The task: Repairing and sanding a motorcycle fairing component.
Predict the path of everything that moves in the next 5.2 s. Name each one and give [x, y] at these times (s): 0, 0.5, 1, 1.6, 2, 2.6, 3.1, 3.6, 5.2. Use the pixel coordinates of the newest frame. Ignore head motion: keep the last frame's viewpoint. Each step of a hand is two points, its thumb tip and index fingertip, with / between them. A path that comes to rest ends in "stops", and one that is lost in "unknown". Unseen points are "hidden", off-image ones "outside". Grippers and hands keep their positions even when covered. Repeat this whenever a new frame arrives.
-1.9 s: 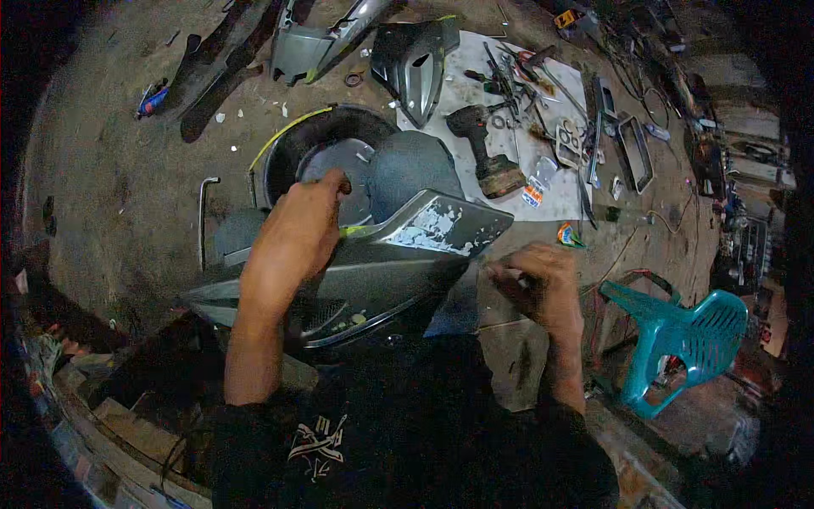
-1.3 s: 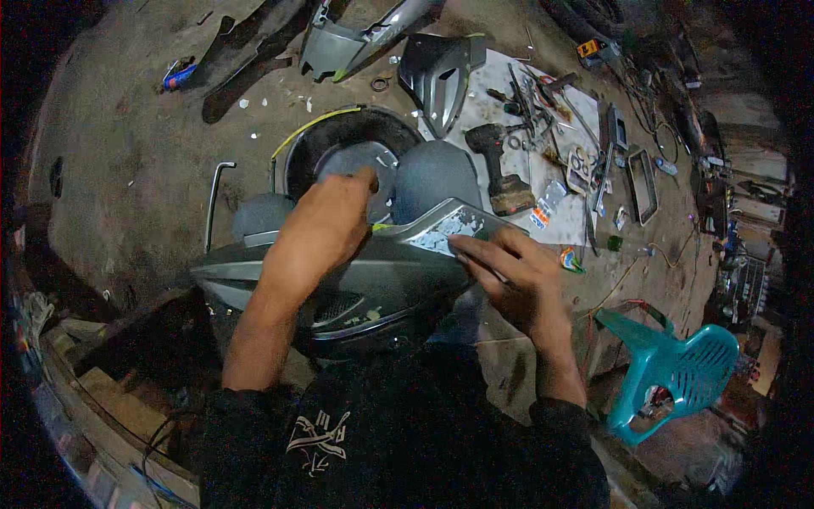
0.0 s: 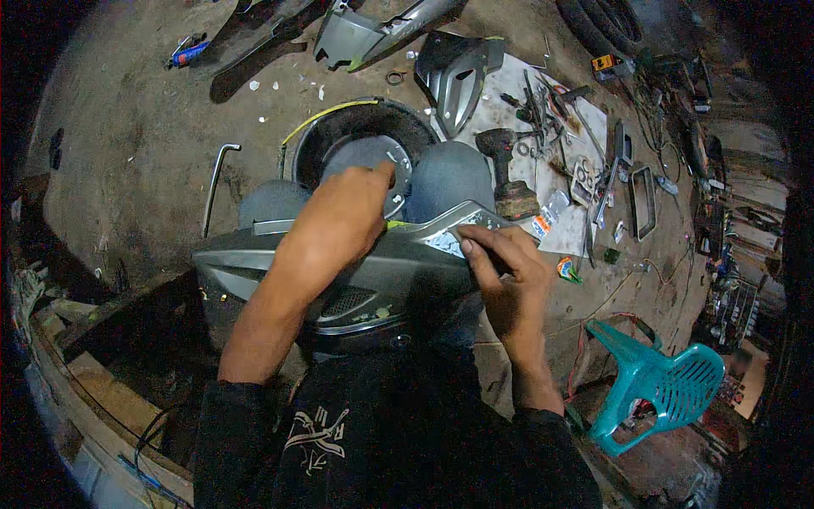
thin metal scraper blade: [478, 247] [469, 248] [464, 248] [471, 242] [469, 244] [467, 244] [457, 248] [475, 241] [464, 247]
right hand: [472, 246]/[471, 229] [462, 248]/[456, 228] [450, 246]/[445, 230] [463, 241]/[461, 227] [461, 239]/[459, 227] [455, 242]/[454, 230] [440, 250]/[441, 237] [463, 240]/[462, 225] [460, 251]/[455, 224]

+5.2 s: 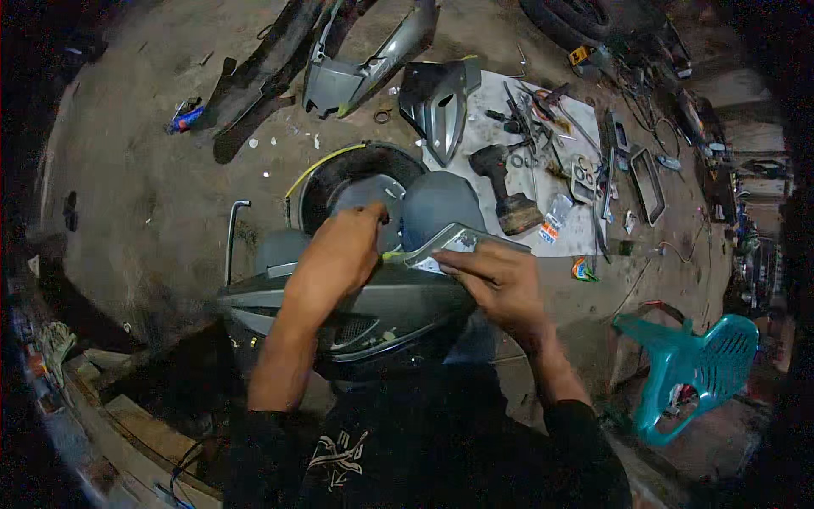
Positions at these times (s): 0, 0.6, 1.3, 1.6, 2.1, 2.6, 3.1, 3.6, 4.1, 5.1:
grey motorcycle fairing with sticker residue: [379, 302] [379, 302] [379, 301] [379, 303] [383, 303] [379, 307] [381, 313] [376, 322] [367, 321] [363, 315]
left hand: [365, 234]/[377, 219] [366, 239]/[378, 217] [365, 237]/[381, 214] [366, 236]/[378, 216] [432, 252]/[409, 244] [439, 269]/[418, 253] [456, 270]/[415, 268] [442, 297]/[426, 281] [447, 286]/[425, 285] [432, 277]/[429, 271]
right hand: [456, 273]/[446, 248] [459, 274]/[446, 251] [455, 271]/[441, 252] [450, 280]/[429, 260] [569, 226]/[570, 202] [500, 245]/[498, 241] [503, 264]/[508, 213] [469, 318]/[464, 262] [461, 301]/[482, 257] [459, 282]/[483, 246]

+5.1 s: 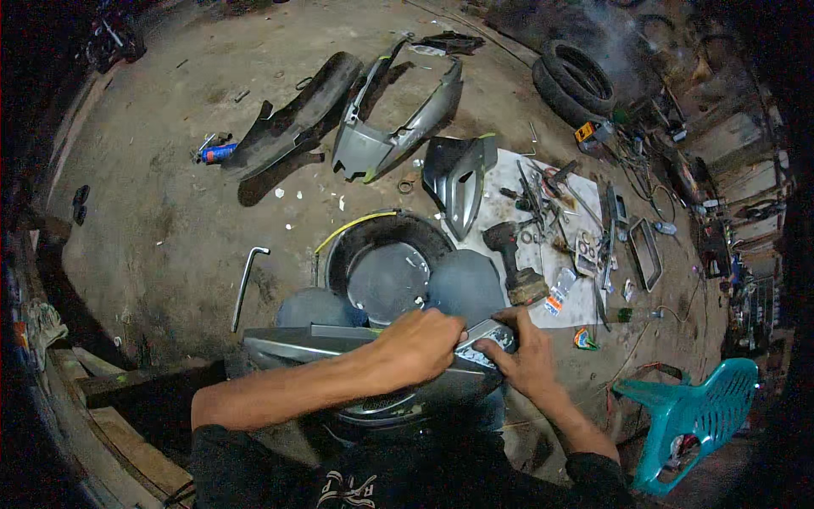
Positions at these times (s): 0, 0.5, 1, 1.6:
right hand: [480, 347]/[502, 315] [480, 359]/[505, 324] [494, 372]/[505, 328] [476, 341]/[504, 323]

